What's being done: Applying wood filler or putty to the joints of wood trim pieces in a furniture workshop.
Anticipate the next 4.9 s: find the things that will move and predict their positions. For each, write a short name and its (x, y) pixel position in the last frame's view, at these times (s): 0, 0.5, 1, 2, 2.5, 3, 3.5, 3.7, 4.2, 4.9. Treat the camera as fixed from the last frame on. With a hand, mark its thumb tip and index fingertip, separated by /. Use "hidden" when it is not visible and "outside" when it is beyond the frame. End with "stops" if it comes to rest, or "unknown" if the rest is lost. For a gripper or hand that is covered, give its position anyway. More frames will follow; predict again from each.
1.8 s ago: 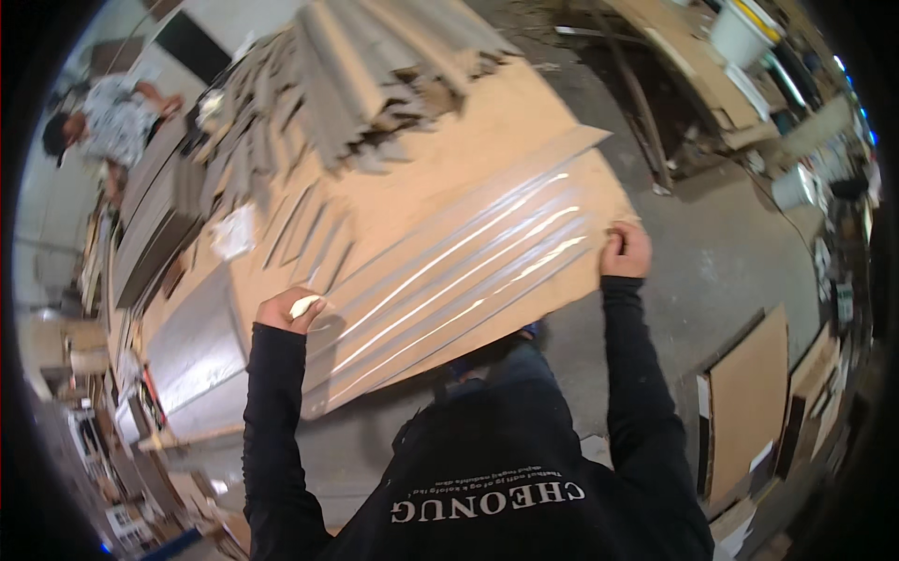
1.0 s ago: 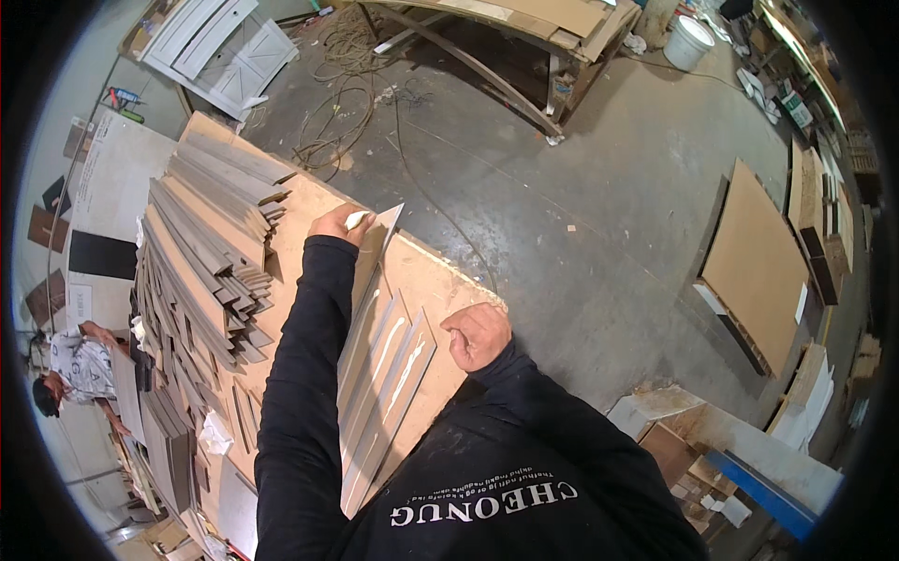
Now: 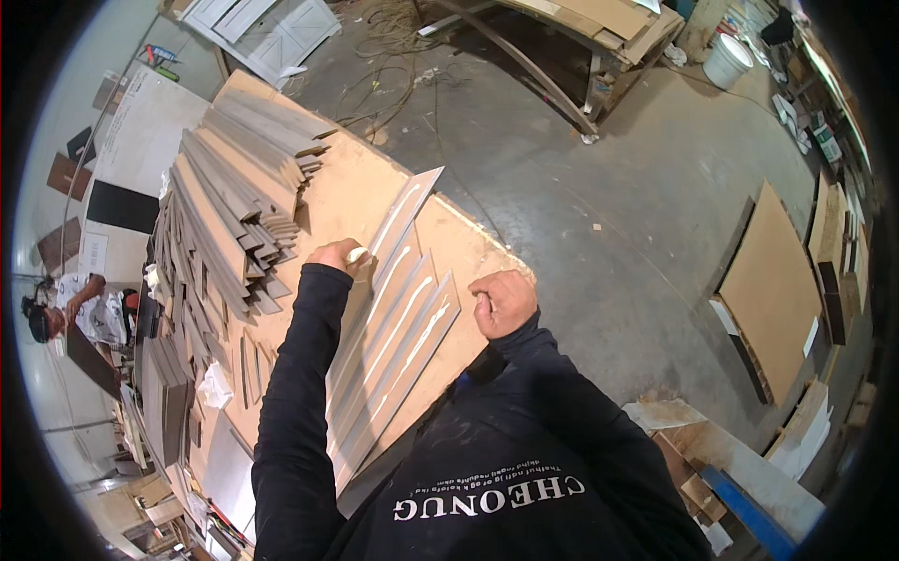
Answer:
small plastic bag of white glue: (357, 255) (318, 347) (299, 410) (268, 365) (274, 378) (270, 425) (254, 355) (261, 362) (257, 417) (248, 349)
left hand: (365, 256)/(358, 253) (326, 346)/(318, 344) (301, 411)/(300, 407) (275, 361)/(271, 359) (280, 376)/(275, 375) (276, 419)/(271, 419) (261, 351)/(257, 351) (266, 359)/(261, 359) (265, 412)/(260, 411) (254, 346)/(249, 348)
right hand: (487, 297)/(479, 290) (494, 289)/(485, 281) (504, 275)/(494, 266) (510, 273)/(502, 262) (512, 273)/(504, 263) (513, 272)/(504, 263) (509, 276)/(501, 266) stops

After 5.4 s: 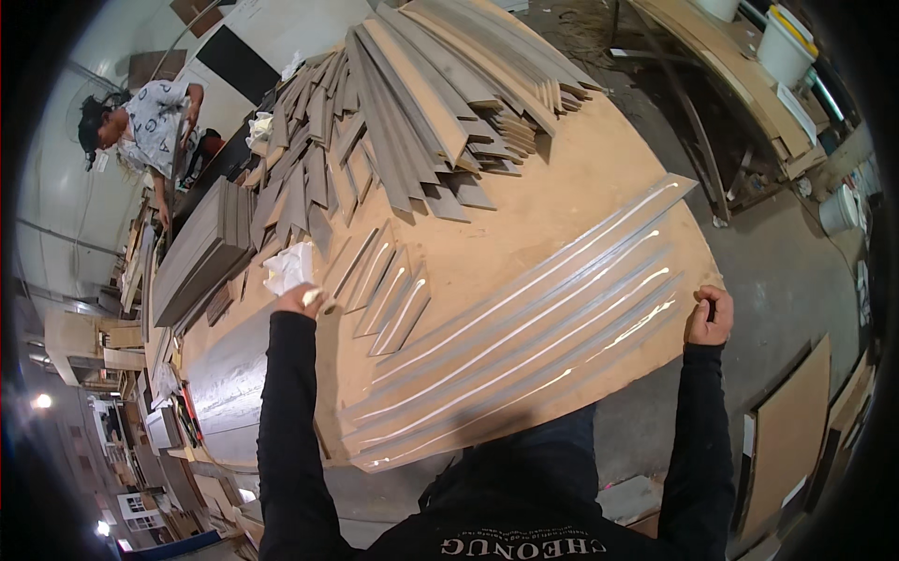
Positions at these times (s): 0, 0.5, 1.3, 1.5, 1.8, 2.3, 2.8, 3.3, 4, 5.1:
small plastic bag of white glue: (310, 296) (338, 235) (291, 311) (290, 361) (397, 415) (403, 331) (298, 249) (314, 254) (292, 272) (292, 272)
left hand: (327, 296)/(319, 293) (349, 232)/(339, 233) (301, 308)/(295, 306) (275, 346)/(294, 342) (359, 405)/(388, 397) (401, 342)/(378, 300) (301, 260)/(280, 237) (312, 259)/(309, 243) (498, 493)/(520, 459) (545, 323)/(561, 325)
right hand: (708, 302)/(705, 293) (708, 303)/(705, 293) (706, 299)/(703, 290) (702, 294)/(701, 286) (700, 292)/(701, 283) (699, 292)/(702, 281) (698, 383)/(703, 374) (692, 427)/(700, 419) (745, 199)/(757, 172) (669, 548)/(680, 523)

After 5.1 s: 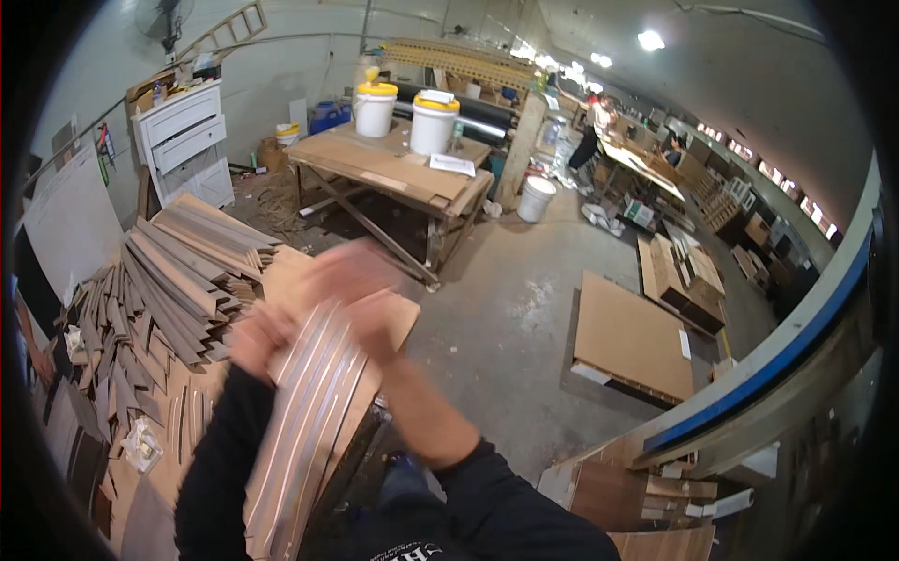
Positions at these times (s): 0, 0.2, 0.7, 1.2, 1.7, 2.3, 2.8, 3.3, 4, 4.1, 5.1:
long mitered trim strip: (326, 428) (326, 428) (326, 428) (326, 428) (326, 428) (340, 427) (341, 440) (342, 444) stops
left hand: (274, 335)/(284, 335) (156, 270)/(158, 270) unknown
right hand: (330, 309)/(319, 297) (177, 429)/(178, 413) outside (339, 459)/(328, 450) (402, 351)/(400, 340) (375, 354)/(379, 323) (366, 370)/(369, 339) (360, 401)/(358, 366) (346, 444)/(339, 410) (346, 447)/(338, 413) (336, 538)/(309, 503)

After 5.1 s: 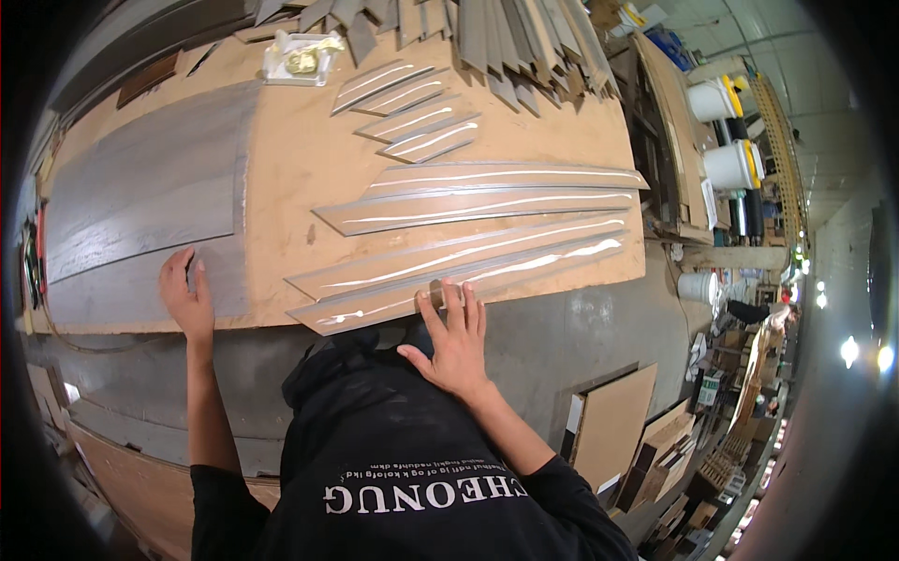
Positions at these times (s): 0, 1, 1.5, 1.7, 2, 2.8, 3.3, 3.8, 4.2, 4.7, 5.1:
left hand: (196, 264)/(189, 250) (200, 267)/(191, 253) (195, 270)/(188, 256) (187, 270)/(182, 256) (173, 265)/(166, 253) (159, 266)/(151, 259) (159, 268)/(150, 259) (165, 265)/(156, 254) (178, 263)/(170, 250) (171, 267)/(163, 254) (163, 272)/(154, 261)
right hand: (402, 347)/(424, 295) (327, 382)/(318, 319) (382, 346)/(378, 299) (465, 288)/(483, 249) (595, 248)/(619, 238) (586, 236)/(611, 223) (583, 238)/(607, 220) (562, 243)/(588, 224) (547, 248)/(575, 229) (609, 206)/(627, 199) (606, 205)/(625, 198)

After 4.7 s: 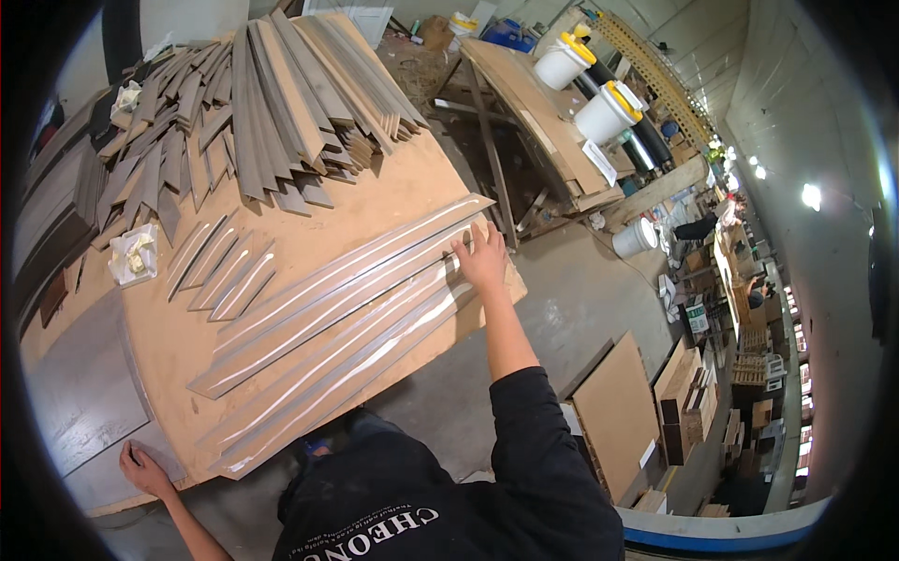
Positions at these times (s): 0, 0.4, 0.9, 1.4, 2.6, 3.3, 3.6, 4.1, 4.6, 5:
left hand: (133, 450)/(123, 441) (130, 455)/(120, 448) (128, 455)/(119, 448) (129, 455)/(120, 448) (128, 458)/(119, 453) (138, 462)/(125, 455) (149, 414)/(137, 405) (210, 325)/(204, 310) (249, 312)/(230, 298) (250, 314)/(232, 299)

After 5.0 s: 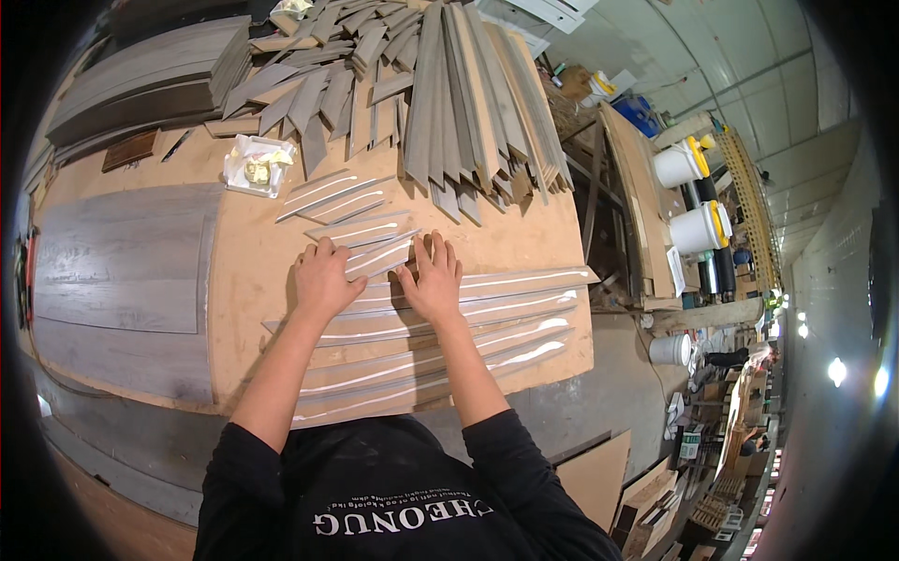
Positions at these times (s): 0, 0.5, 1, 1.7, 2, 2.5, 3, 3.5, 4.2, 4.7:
short mitered trim piece: (378, 257) (377, 258) (374, 260) (355, 264) stops
left hand: (361, 283)/(348, 261) (360, 282)/(347, 260) (359, 280)/(347, 259) (338, 256)/(321, 227) (339, 255)/(321, 228) (340, 254)/(321, 229) (318, 236)/(302, 217) (306, 224)/(301, 214) (324, 223)/(308, 204) (315, 223)/(315, 205)
right hand: (403, 270)/(420, 240) (393, 280)/(412, 246) (379, 293)/(388, 259) (404, 257)/(415, 222) (386, 255)/(402, 222) (366, 262)/(380, 226) (382, 223)/(391, 190) (393, 224)/(402, 193) (398, 223)/(406, 193) (373, 225)/(391, 194)

